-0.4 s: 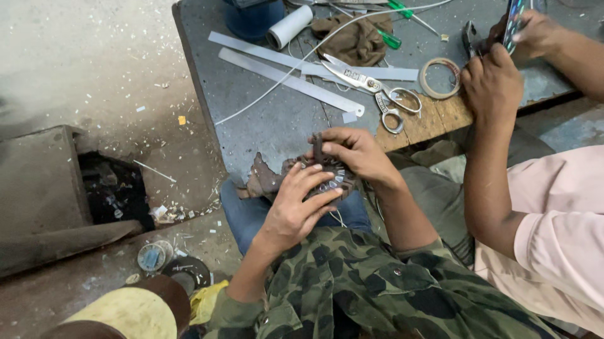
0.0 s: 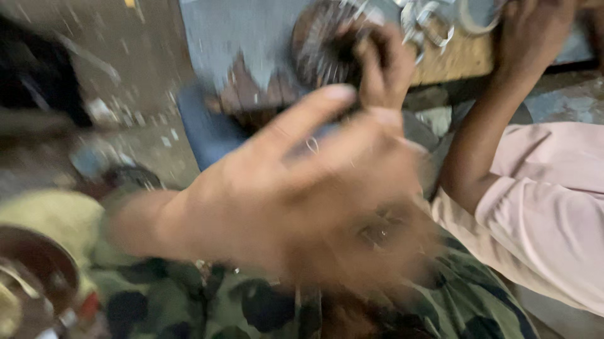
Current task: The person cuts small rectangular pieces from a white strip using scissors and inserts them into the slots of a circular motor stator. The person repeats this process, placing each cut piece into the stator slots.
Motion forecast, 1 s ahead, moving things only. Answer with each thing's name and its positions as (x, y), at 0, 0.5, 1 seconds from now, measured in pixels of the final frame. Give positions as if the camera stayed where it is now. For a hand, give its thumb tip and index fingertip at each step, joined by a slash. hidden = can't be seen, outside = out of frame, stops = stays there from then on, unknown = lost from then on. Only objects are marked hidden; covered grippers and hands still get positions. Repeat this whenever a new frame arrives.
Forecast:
circular motor stator with shaft: (335, 43) (369, 47) (358, 37)
right hand: (360, 49)/(356, 35) (394, 45)/(410, 25) (389, 40)/(402, 18)

